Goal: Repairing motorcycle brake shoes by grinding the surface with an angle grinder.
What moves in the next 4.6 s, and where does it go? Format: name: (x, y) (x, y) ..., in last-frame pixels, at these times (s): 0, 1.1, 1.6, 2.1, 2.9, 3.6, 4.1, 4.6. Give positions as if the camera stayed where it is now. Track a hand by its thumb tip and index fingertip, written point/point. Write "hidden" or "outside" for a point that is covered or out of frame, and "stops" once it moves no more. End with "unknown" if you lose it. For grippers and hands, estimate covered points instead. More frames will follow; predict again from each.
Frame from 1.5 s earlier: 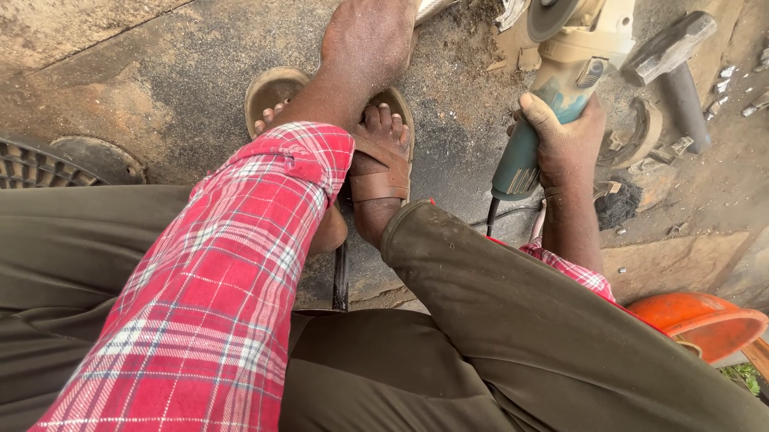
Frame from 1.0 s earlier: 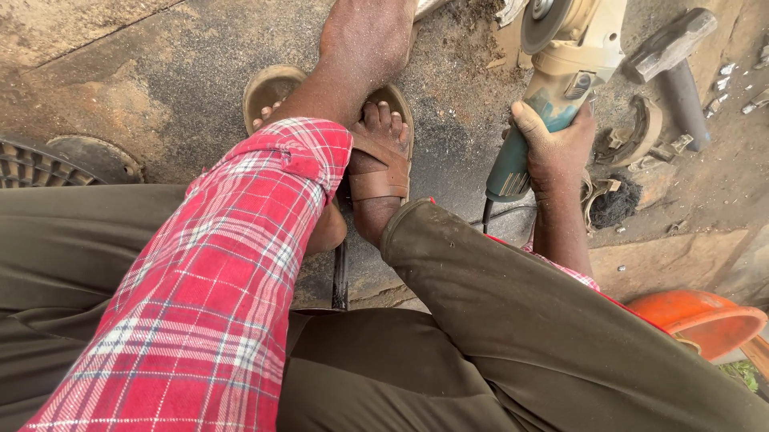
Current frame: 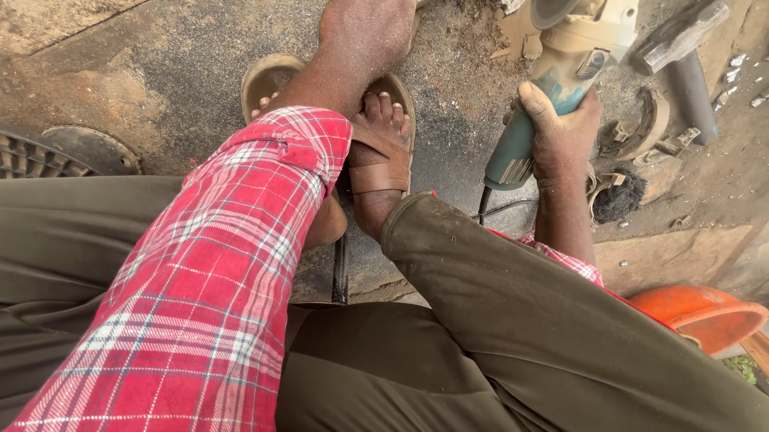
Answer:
teal and beige angle grinder: (562, 78) (563, 85) (547, 96) (541, 95) (536, 94) (544, 96) (535, 97) (538, 92)
silver locking pliers: hidden outside outside outside (416, 2) (412, 5) hidden hidden
curved silver brake shoe: (512, 5) outside outside (497, 12) hidden hidden hidden hidden
left hand: (416, 17)/(402, 10) (413, 17)/outside (404, 23)/outside (405, 22)/outside (416, 12)/(399, 2) (416, 17)/(391, 0) (414, 12)/(394, 7) (417, 13)/outside
right hand: (525, 86)/(549, 77) (523, 94)/(548, 82) (508, 107)/(536, 91) (505, 104)/(527, 92) (497, 95)/(529, 80) (507, 99)/(536, 87) (496, 99)/(523, 87) (500, 96)/(530, 79)

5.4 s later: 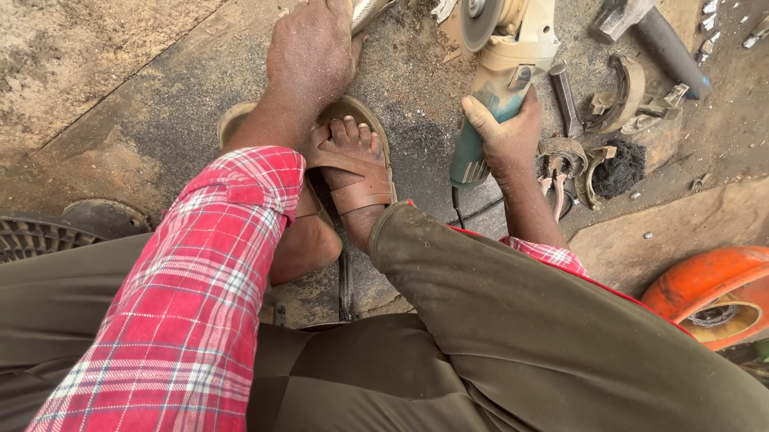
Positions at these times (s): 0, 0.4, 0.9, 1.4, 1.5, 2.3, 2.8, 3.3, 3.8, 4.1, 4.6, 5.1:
teal and beige angle grinder: (502, 86) (506, 71) (501, 76) (498, 76) (499, 77) (494, 78) (489, 82) (496, 77) stops
left hand: (362, 38)/(334, 3) (362, 36)/(332, 16) (364, 27)/(345, 20) (365, 30)/(341, 20) (361, 32)/(339, 13) (363, 32)/(335, 10) (364, 30)/(333, 22) (364, 31)/(337, 11) (358, 34)/(327, 6) (358, 32)/(327, 10) (359, 32)/(331, 10) (357, 34)/outside
right hand: (464, 104)/(494, 83) (470, 91)/(497, 70) (462, 94)/(491, 70) (461, 92)/(492, 66) (462, 93)/(494, 67) (458, 95)/(485, 75) (456, 97)/(483, 74) (460, 95)/(493, 68) (463, 100)/(493, 76) (459, 106)/(488, 82) (460, 99)/(491, 71) (462, 97)/(492, 67)

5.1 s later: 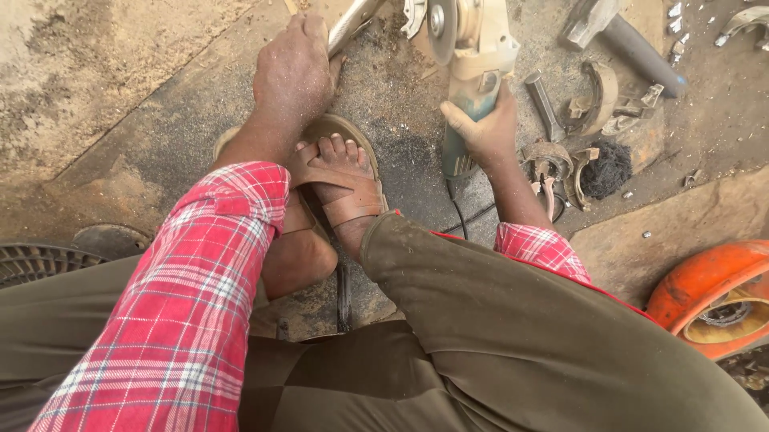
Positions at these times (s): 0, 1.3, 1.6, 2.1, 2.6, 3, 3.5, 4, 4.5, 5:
teal and beige angle grinder: (476, 86) (479, 78) (477, 79) (492, 97) (479, 100) (475, 97) (474, 97) (474, 83) (475, 77) (472, 75)
silver locking pliers: (350, 24) (348, 24) (345, 23) outside (362, 2) (354, 9) (352, 5) outside stops
curved silver brake shoe: (415, 14) (415, 17) (412, 15) outside outside outside outside outside stops
left hand: (341, 56)/(313, 20) (341, 55)/(314, 26) (337, 55)/(311, 27) (342, 47)/(316, 18) (341, 50)/(314, 18) (335, 53)/(310, 27) (334, 50)/(309, 24) (341, 44)/(316, 15) (339, 40)/(313, 14) (341, 38)/(315, 14)
right hand: (445, 106)/(474, 75) (445, 104)/(475, 75) (445, 104)/(474, 75) (461, 122)/(483, 98) (452, 127)/(478, 99) (447, 127)/(474, 96) (445, 123)/(475, 95) (449, 114)/(481, 85) (449, 110)/(480, 79) (445, 106)/(480, 73)

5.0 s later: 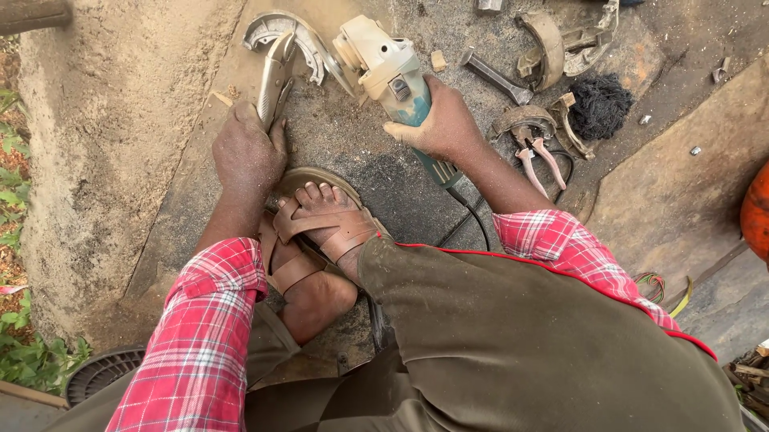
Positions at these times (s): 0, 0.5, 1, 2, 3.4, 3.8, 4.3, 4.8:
teal and beige angle grinder: (402, 94) (401, 91) (399, 85) (394, 72) (424, 121) (382, 122) (366, 107) (378, 92)
silver locking pliers: (274, 79) (272, 77) (271, 78) (274, 80) (258, 82) (262, 87) (267, 89) (274, 93)
curved silver brake shoe: (297, 26) (295, 26) (293, 25) (293, 29) (275, 39) (283, 43) (290, 36) (284, 35)
left hand: (282, 120)/(253, 114) (280, 121)/(251, 113) (279, 122)/(250, 115) (280, 122)/(251, 116) (281, 130)/(235, 109) (281, 133)/(236, 108) (288, 140)/(242, 119) (290, 144)/(245, 125)
right hand: (388, 132)/(413, 87) (386, 131)/(411, 88) (384, 128)/(409, 81) (379, 119)/(403, 70) (406, 165)/(434, 107) (372, 167)/(401, 105) (356, 152)/(379, 94) (370, 140)/(380, 77)

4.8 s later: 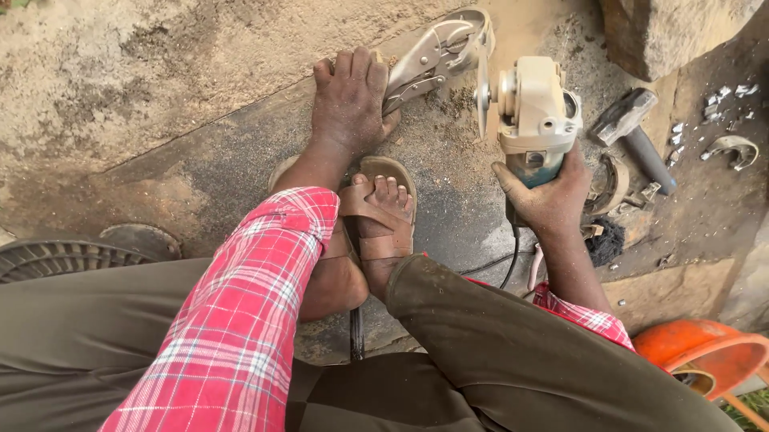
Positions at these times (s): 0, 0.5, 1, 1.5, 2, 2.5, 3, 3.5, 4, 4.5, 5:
teal and beige angle grinder: (536, 138) (542, 130) (546, 115) stops
right hand: (496, 168)/(545, 129) (501, 158)/(552, 117) (512, 140)/(555, 99) stops

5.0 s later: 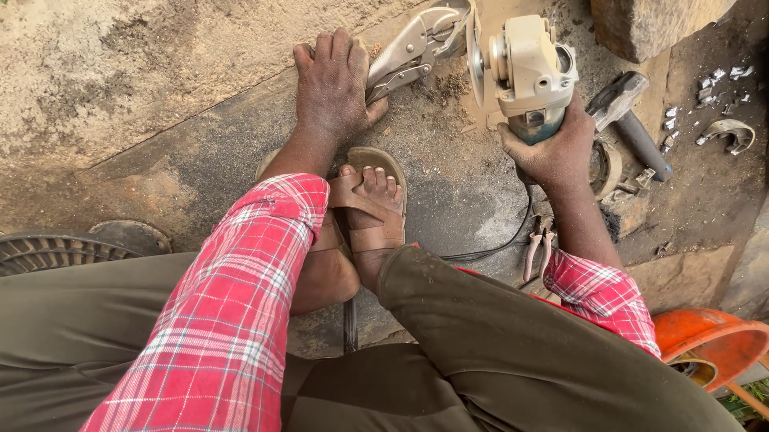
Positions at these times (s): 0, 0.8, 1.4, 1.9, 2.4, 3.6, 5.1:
teal and beige angle grinder: (535, 101) (533, 100) (559, 89) (545, 89) (540, 89) (535, 112) (541, 113)
silver locking pliers: (407, 52) (407, 51) (405, 52) (402, 53) (402, 47) (405, 44) (418, 71)
curved silver brake shoe: (460, 14) (460, 19) (457, 29) (454, 37) (444, 25) (453, 13) (461, 62)
right hand: (502, 128)/(543, 82) (502, 125)/(540, 81) (528, 116)/(562, 77) (517, 120)/(553, 77) (511, 119)/(549, 74) (512, 147)/(549, 112) (509, 144)/(537, 120)

